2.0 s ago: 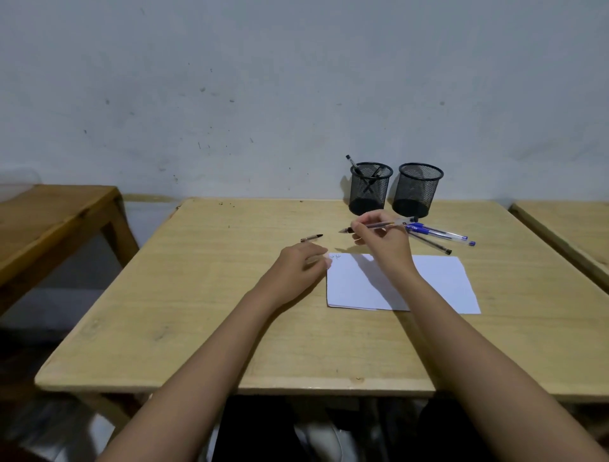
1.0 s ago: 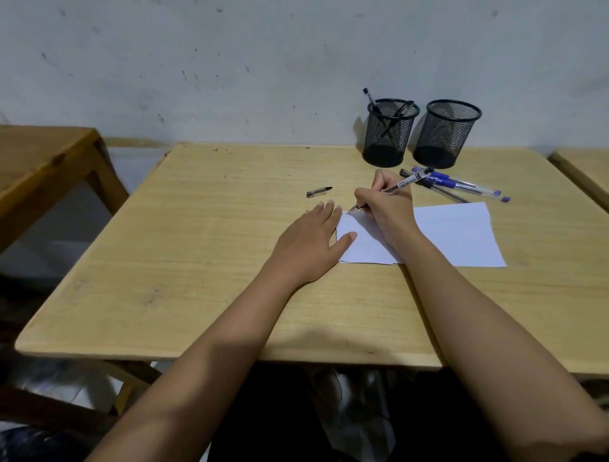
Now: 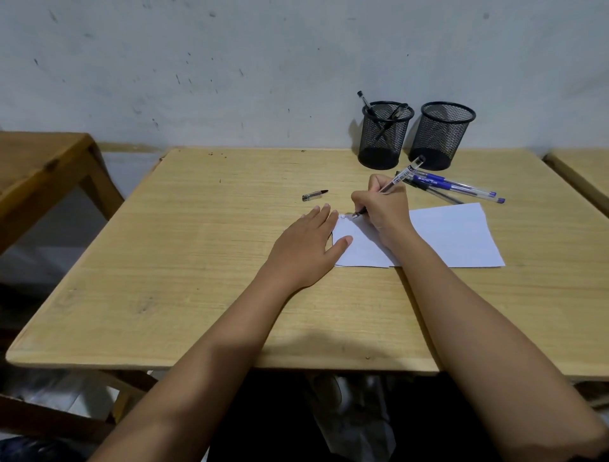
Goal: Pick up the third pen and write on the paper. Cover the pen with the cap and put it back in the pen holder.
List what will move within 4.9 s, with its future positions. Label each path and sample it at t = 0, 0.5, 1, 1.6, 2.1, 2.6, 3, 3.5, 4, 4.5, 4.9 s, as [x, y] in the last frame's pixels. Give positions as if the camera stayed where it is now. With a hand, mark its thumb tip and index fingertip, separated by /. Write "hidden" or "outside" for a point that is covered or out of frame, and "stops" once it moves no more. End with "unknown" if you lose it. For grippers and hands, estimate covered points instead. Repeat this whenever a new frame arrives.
black gel pen with clear barrel: [388, 187] [387, 188] [389, 188] [416, 157] [410, 157] [413, 136] [419, 134] [394, 149] [481, 65] [403, 109] [388, 115]
black gel pen with clear barrel: [433, 191] [433, 191] [433, 191] [433, 191] [433, 191] [433, 191] [433, 191] [433, 191] [433, 191] [433, 191] [444, 166]
clear pen cap with black clip: [315, 194] [315, 194] [315, 194] [314, 195] [342, 168] [369, 147] [377, 145] [381, 108] [526, 45] [411, 85] [383, 85]
left hand: [348, 234]/[335, 205] [347, 235]/[335, 204] [348, 234]/[336, 204] [312, 197]/[304, 200] [337, 181]/[340, 174] [363, 160]/[362, 148] [364, 159]/[365, 150] [372, 109]/[372, 93] [390, 134]/[376, 112] [393, 133]/[380, 106] [348, 164]/[333, 157]
right hand: [353, 205]/[369, 200] [354, 202]/[369, 199] [355, 201]/[372, 200] [385, 161]/[387, 158] [383, 161]/[383, 161] [389, 141]/[390, 138] [392, 141]/[395, 139] [386, 171]/[389, 152] [460, 72]/[463, 72] [399, 111]/[401, 105] [425, 173]/[423, 169]

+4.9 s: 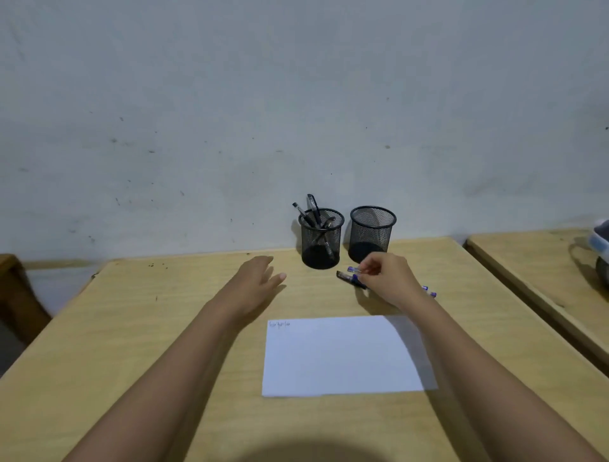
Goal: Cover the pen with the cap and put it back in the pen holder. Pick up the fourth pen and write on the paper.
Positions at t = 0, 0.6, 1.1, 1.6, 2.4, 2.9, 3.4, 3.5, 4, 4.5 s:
black gel pen with clear barrel: [367, 287] [353, 282] [329, 274] [333, 265] [321, 268] [330, 256] [393, 244] [401, 236] [359, 266] [335, 287]
clear pen cap with black clip: [344, 276] [323, 271] [291, 270] [298, 272] [287, 278] [292, 260] [206, 247] [201, 240] [264, 298] [260, 306]
left hand: [287, 274]/[275, 265] [283, 286]/[275, 272] [291, 271]/[297, 275] [293, 273]/[297, 287] [282, 279]/[289, 287] [292, 263]/[297, 259] [209, 252]/[214, 245] [198, 248]/[206, 244] [266, 298]/[267, 292] [287, 347]/[282, 310]
right hand: [361, 277]/[358, 273] [350, 281]/[347, 280] [334, 278]/[331, 274] [330, 259]/[326, 258] [319, 263]/[315, 262] [325, 252]/[323, 250] [378, 236]/[377, 237] [396, 229]/[396, 230] [348, 257]/[350, 260] [299, 290]/[309, 289]

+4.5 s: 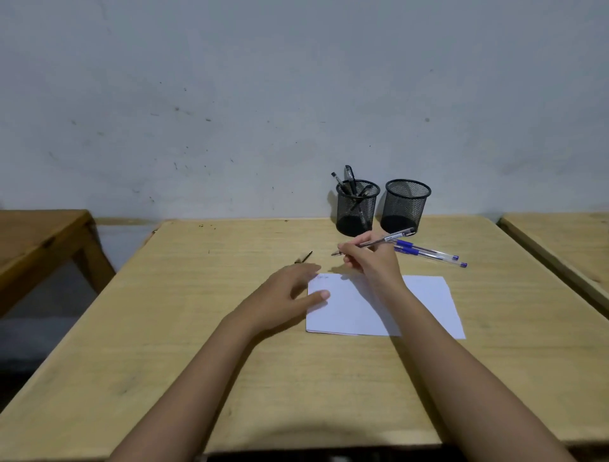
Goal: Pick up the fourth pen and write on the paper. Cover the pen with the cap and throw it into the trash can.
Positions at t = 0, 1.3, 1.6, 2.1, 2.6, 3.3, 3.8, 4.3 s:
black gel pen with clear barrel: [374, 242] [361, 254] [361, 254] [362, 245] [392, 234] [406, 234] [413, 228] [403, 190]
clear pen cap with black clip: [304, 259] [304, 259] [304, 259] [304, 259] [304, 260] [343, 236] [366, 234] [367, 196]
left hand: [328, 292]/[321, 264] [336, 310]/[320, 271] [336, 310]/[320, 271] [334, 307]/[320, 271] [308, 263]/[302, 262] [341, 241]/[344, 237] [361, 235]/[365, 245] [363, 198]/[368, 196]
right hand: [339, 247]/[348, 246] [334, 269]/[340, 264] [335, 267]/[341, 263] [334, 248]/[336, 243] [368, 236]/[365, 231] [384, 233]/[381, 231] [386, 231]/[386, 225] [390, 188]/[392, 184]

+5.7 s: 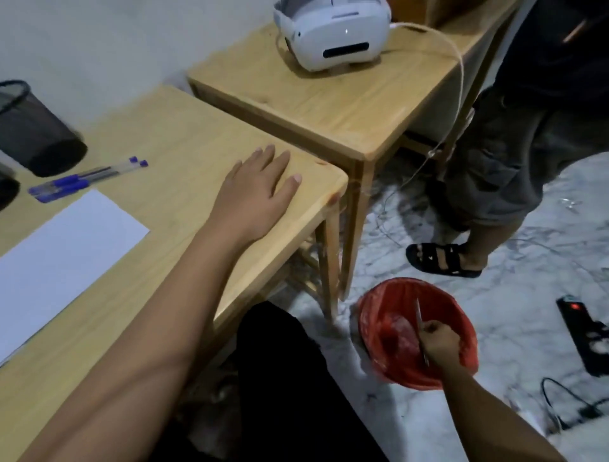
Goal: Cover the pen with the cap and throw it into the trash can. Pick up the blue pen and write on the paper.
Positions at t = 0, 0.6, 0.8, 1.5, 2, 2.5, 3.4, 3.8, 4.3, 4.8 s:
black gel pen with clear barrel: [422, 331] [403, 347] [403, 347] hidden hidden hidden hidden hidden hidden hidden
blue gel pen with clear barrel: [93, 181] [93, 181] [93, 181] [93, 181] [93, 181] [93, 186] outside outside [12, 75] outside
clear pen cap with blue clip: [50, 195] [50, 195] [50, 195] [50, 195] [50, 195] outside outside outside outside outside
left hand: [297, 171]/[289, 146] [298, 177]/[289, 150] [298, 178]/[289, 151] [83, 166]/[74, 147] outside outside outside outside outside outside
right hand: [414, 329]/[416, 333] [412, 320]/[422, 315] [432, 300]/[438, 299] [301, 139]/[316, 111] [65, 180]/[64, 169] [33, 205]/[29, 200] outside outside outside outside

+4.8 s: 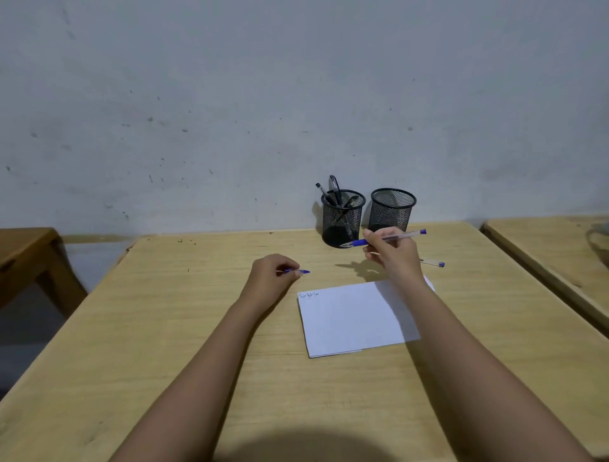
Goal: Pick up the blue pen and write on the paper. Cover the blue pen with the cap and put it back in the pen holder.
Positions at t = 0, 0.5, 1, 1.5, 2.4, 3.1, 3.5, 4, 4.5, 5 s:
blue gel pen with clear barrel: [384, 239] [363, 255] [356, 262] [350, 260] [349, 255] [360, 260] [363, 235] [363, 234] [364, 228] [375, 223]
clear pen cap with blue clip: [298, 271] [302, 270] [302, 270] [302, 270] [302, 270] [302, 270] [302, 270] [301, 251] [309, 235] [331, 221]
left hand: [300, 272]/[300, 267] [318, 308]/[309, 280] [323, 323]/[306, 283] [324, 321]/[309, 281] [322, 316]/[307, 277] [324, 316]/[309, 278] [306, 280]/[295, 259] [295, 258]/[297, 257] [309, 245]/[305, 237] [330, 230]/[330, 218]
right hand: [365, 232]/[374, 238] [323, 261]/[331, 261] [324, 282]/[339, 277] [319, 278]/[329, 277] [319, 275]/[334, 272] [322, 261]/[332, 258] [332, 240]/[335, 235] [333, 242]/[337, 237] [338, 230]/[344, 226] [347, 225]/[351, 218]

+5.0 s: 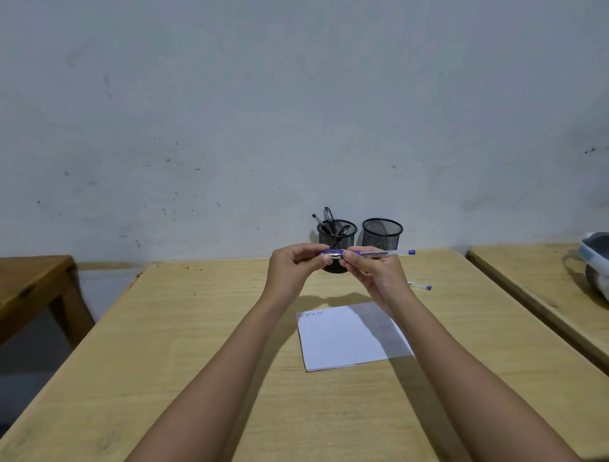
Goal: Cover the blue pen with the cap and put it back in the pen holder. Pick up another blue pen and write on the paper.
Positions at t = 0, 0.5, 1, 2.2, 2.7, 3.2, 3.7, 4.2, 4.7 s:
blue gel pen with clear barrel: [368, 253] [387, 245] [396, 249] [394, 231] stops
blue gel pen with clear barrel: [411, 284] [411, 284] [411, 284] [411, 284] [399, 273] [399, 271] [405, 264] [376, 250] [387, 243]
clear pen cap with blue clip: [330, 252] [341, 244] [381, 218] [405, 224] stops
clear pen cap with blue clip: [370, 276] [370, 276] [370, 276] hidden [365, 276] [363, 273] [356, 263] [337, 259] [322, 262]
left hand: [329, 260]/[329, 249] [338, 251]/[338, 239] [375, 218]/[375, 210] [393, 243]/[370, 233] [364, 284]/[352, 280] [365, 284]/[353, 284] [366, 263]/[370, 262] [340, 261]/[350, 261] [313, 263]/[320, 267]
right hand: [344, 256]/[347, 250] [362, 246]/[361, 240] [390, 268]/[392, 257] [399, 225]/[403, 217] [394, 276]/[389, 271] [394, 275]/[388, 275] [398, 269]/[398, 264] [369, 247]/[367, 248] [377, 249]/[380, 247]

